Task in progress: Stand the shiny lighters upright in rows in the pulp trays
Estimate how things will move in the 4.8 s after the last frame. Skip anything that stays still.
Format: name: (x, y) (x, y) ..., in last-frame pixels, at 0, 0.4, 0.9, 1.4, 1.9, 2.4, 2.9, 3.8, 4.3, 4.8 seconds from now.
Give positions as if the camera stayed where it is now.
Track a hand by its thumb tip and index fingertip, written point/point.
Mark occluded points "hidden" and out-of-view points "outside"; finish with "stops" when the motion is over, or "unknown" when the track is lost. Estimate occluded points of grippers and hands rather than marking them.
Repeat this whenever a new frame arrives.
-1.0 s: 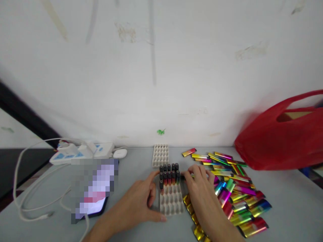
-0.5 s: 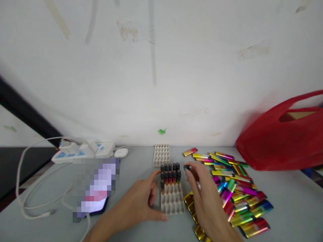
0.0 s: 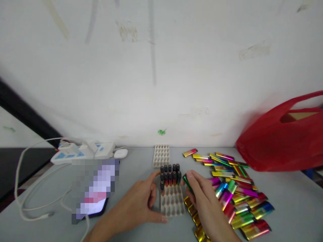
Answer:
green and gold shiny lighter: (188, 182) (187, 191) (181, 197) (177, 209) (180, 203) (181, 200) stops
right hand: (187, 172)/(183, 182) (182, 173)/(184, 202) (180, 176)/(173, 195) (175, 186)/(169, 212) (175, 185)/(179, 212) (176, 185)/(180, 210) (178, 184)/(180, 207) stops

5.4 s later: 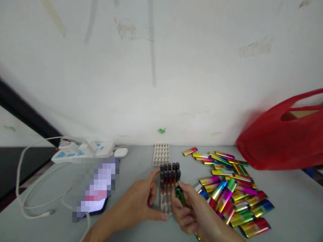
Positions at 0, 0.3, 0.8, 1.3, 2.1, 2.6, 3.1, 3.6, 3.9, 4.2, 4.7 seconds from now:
green and gold shiny lighter: (181, 196) (172, 208) (172, 201) (173, 193) (169, 186) (166, 185) stops
red and gold shiny lighter: (190, 152) (190, 152) (190, 152) (190, 152) (190, 152) (190, 152) (191, 151) (187, 166) (186, 171) (188, 170) (195, 169)
right hand: (173, 180)/(178, 206) (170, 198)/(165, 221) (164, 208)/(164, 204) (170, 197)/(166, 190) (172, 192)/(166, 182) (193, 174)/(189, 166) (190, 169)/(180, 155) (189, 166)/(183, 161) (189, 173)/(184, 165) (191, 172)/(186, 171) (191, 170)/(191, 174)

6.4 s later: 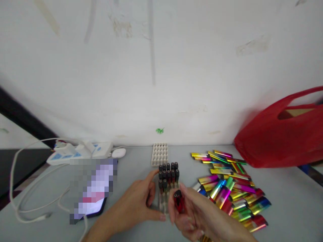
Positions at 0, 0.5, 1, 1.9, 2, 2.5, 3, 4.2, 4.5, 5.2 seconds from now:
red and gold shiny lighter: (179, 202) (182, 197) (182, 195) (178, 194) (178, 195) (179, 195) (179, 193) (176, 192) (172, 195) (171, 187)
right hand: (178, 182)/(174, 216) (176, 184)/(185, 210) (174, 182)/(183, 205) (171, 178)/(177, 206) (173, 179)/(177, 205) (172, 179)/(179, 205) (175, 182)/(178, 205) (180, 180)/(167, 197) (170, 201)/(164, 198) (170, 191)/(166, 186)

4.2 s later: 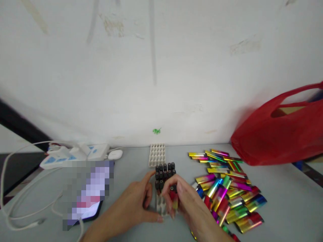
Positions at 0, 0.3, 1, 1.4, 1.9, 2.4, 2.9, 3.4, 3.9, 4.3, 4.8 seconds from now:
red and gold shiny lighter: (173, 194) (169, 197) (168, 188) (169, 185) stops
silver and gold shiny lighter: (196, 154) (196, 154) (196, 154) (196, 154) (196, 154) (196, 154) (196, 154) (196, 154) (182, 163) (181, 175) (186, 175)
pink and gold shiny lighter: (200, 158) (200, 158) (200, 158) (200, 158) (200, 158) (194, 160) (189, 161) (183, 168) (184, 169) (183, 180) (188, 181)
right hand: (176, 181)/(164, 199) (166, 203)/(160, 199) (167, 193)/(163, 187) (167, 190)/(165, 182) (180, 179)/(176, 172) (190, 168)/(193, 155) (185, 171)/(184, 158) (183, 172)/(182, 158) (188, 168)/(180, 160) (188, 176)/(179, 176) (194, 177)/(186, 175)

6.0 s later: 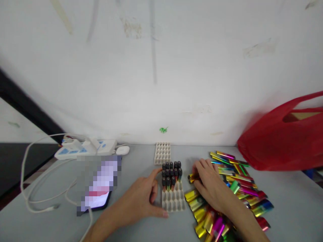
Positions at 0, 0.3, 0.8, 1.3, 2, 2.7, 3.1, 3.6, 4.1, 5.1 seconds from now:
silver and gold shiny lighter: (193, 176) (195, 174) (199, 169) (200, 169) (196, 160) (204, 164) (197, 175) (191, 187) (184, 193) (185, 189)
right hand: (199, 178)/(194, 178) (200, 176)/(195, 177) (198, 172)/(195, 175) (196, 170)/(197, 175) (200, 157)/(195, 159) (203, 158)/(202, 173) (195, 163)/(200, 189) (189, 171)/(186, 199) (180, 180)/(185, 208) (180, 177)/(185, 203)

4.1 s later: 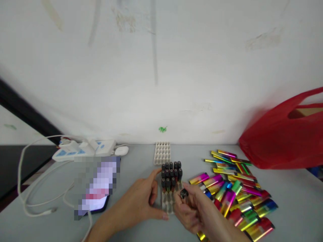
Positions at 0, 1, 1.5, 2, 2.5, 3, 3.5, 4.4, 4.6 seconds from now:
silver and gold shiny lighter: (185, 196) (186, 192) (186, 193) (185, 194) (184, 183) (179, 182) stops
right hand: (180, 182)/(186, 211) (181, 180)/(186, 206) (180, 182)/(186, 207) (182, 180)/(186, 208) (185, 180)/(178, 189) (179, 185)/(174, 182) (178, 185)/(174, 182) (194, 176)/(198, 174) (189, 177)/(194, 173)

